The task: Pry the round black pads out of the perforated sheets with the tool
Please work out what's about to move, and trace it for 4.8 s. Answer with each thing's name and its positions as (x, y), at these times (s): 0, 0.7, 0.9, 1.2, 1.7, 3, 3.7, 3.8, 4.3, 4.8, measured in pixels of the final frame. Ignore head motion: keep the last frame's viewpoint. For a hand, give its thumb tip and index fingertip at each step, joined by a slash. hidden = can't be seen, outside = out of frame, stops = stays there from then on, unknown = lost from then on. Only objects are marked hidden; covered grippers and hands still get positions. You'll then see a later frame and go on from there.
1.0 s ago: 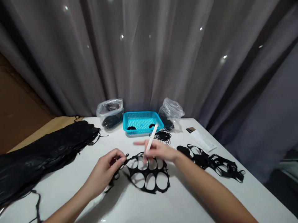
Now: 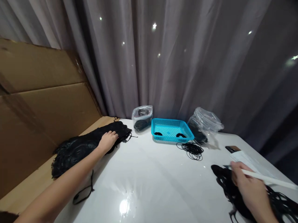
white pry tool: hidden (137, 140) (137, 139) (175, 158) (256, 214) (209, 155) (212, 162) (212, 162) (223, 152) (222, 180)
black sheet of round pads: hidden (106, 134) (126, 145) (147, 163) (170, 207) (158, 174) stops

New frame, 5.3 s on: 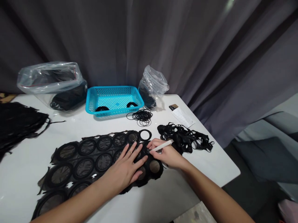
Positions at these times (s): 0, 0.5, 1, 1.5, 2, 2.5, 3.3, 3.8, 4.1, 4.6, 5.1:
white pry tool: (161, 146) (161, 146) (181, 133) (170, 166) (167, 166) (165, 167) (155, 157) (150, 152) (148, 150) (142, 172) (144, 134)
left hand: (141, 169)/(148, 157) (139, 170)/(148, 157) (140, 169)/(148, 158) (143, 191)/(155, 177) (143, 191)/(155, 177) (131, 206)/(142, 185) (127, 205)/(139, 187) (132, 183)/(137, 164) (129, 181)/(136, 164) (128, 180)/(137, 164) (129, 161)/(133, 146)
right hand: (151, 152)/(154, 155) (152, 152)/(155, 155) (169, 134)/(166, 137) (159, 170)/(161, 175) (157, 173)/(155, 178) (153, 165)/(149, 167) (143, 185)/(137, 189) (142, 152)/(140, 155) (138, 157)/(139, 161) (139, 156)/(137, 159) (135, 138)/(134, 141)

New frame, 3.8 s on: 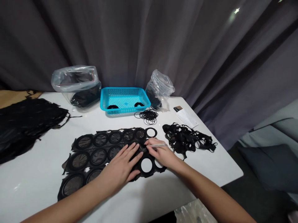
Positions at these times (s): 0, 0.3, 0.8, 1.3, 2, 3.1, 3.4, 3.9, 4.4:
white pry tool: (156, 146) (154, 145) (149, 164) (151, 131) (144, 143) (135, 132) (135, 133) (147, 120) (138, 149)
left hand: (139, 173)/(145, 156) (136, 171)/(143, 157) (136, 170)/(143, 156) (137, 153)/(140, 141) (136, 153)/(140, 141) (124, 158)/(128, 145) (124, 159)/(128, 145) (123, 158)/(128, 145) (123, 177)/(130, 161)
right hand: (149, 146)/(147, 148) (145, 150)/(146, 153) (146, 150)/(144, 152) (142, 134)/(142, 136) (143, 135)/(140, 137) (128, 139)/(129, 142) (128, 139)/(129, 141) (138, 124)/(136, 127) (131, 152)/(130, 155)

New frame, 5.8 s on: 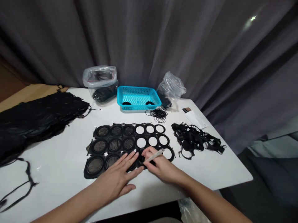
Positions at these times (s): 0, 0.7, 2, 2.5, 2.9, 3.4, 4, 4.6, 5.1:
white pry tool: (154, 155) (153, 162) (223, 140) (140, 155) (139, 157) (145, 146) (138, 142) (137, 148) (133, 165)
left hand: (133, 185)/(144, 168) (133, 183)/(144, 167) (129, 187)/(139, 171) (119, 187)/(130, 173) (118, 188)/(129, 174) (116, 187)/(129, 174) (121, 170)/(128, 155) stops
right hand: (145, 163)/(145, 164) (144, 167)/(143, 168) (203, 136)/(204, 140) (130, 165)/(133, 167) (129, 166)/(133, 168) (139, 145)/(136, 148) (129, 148)/(131, 150) (127, 151)/(129, 154) (129, 153)/(127, 154)

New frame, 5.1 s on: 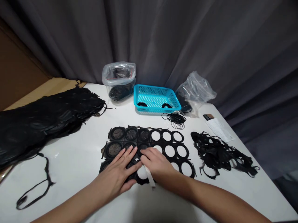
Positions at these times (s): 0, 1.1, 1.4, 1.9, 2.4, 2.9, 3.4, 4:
white pry tool: (149, 175) (152, 135) (166, 118) (140, 129) (139, 130) (154, 112) (124, 129) (122, 139)
left hand: (134, 177)/(144, 162) (138, 156)/(143, 143) (137, 156)/(143, 143) (128, 159)/(131, 142) (128, 159)/(131, 143) (127, 159)/(130, 142) (113, 158)/(115, 143) (113, 157)/(115, 143)
right hand: (145, 160)/(142, 161) (143, 140)/(143, 143) (156, 119)/(154, 122) (131, 135)/(133, 137) (130, 138)/(132, 140) (144, 113)/(143, 117) (115, 137)/(118, 139) (114, 142)/(113, 144)

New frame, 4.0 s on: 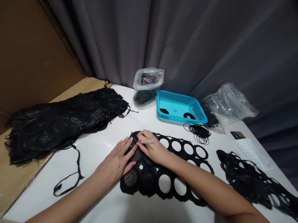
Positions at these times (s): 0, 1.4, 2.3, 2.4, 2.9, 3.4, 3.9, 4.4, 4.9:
white pry tool: (145, 142) (140, 173) (162, 156) (162, 156) (160, 154) (166, 183) (163, 181) (155, 197) (155, 167)
thin round black disc: (136, 155) (133, 154) (163, 132) stops
left hand: (135, 160)/(138, 145) (129, 178)/(135, 166) (139, 181)/(148, 168) (138, 181)/(148, 167) (138, 180)/(148, 168) (139, 210)/(150, 194) (137, 209)/(150, 195) (136, 207)/(150, 194) (131, 211)/(139, 193)
right hand: (138, 144)/(136, 146) (134, 164)/(131, 166) (151, 161)/(155, 165) (151, 161)/(155, 166) (160, 149)/(155, 151) (153, 185)/(152, 190) (151, 190)/(154, 195) (150, 194)/(147, 198) (148, 167)/(144, 170)

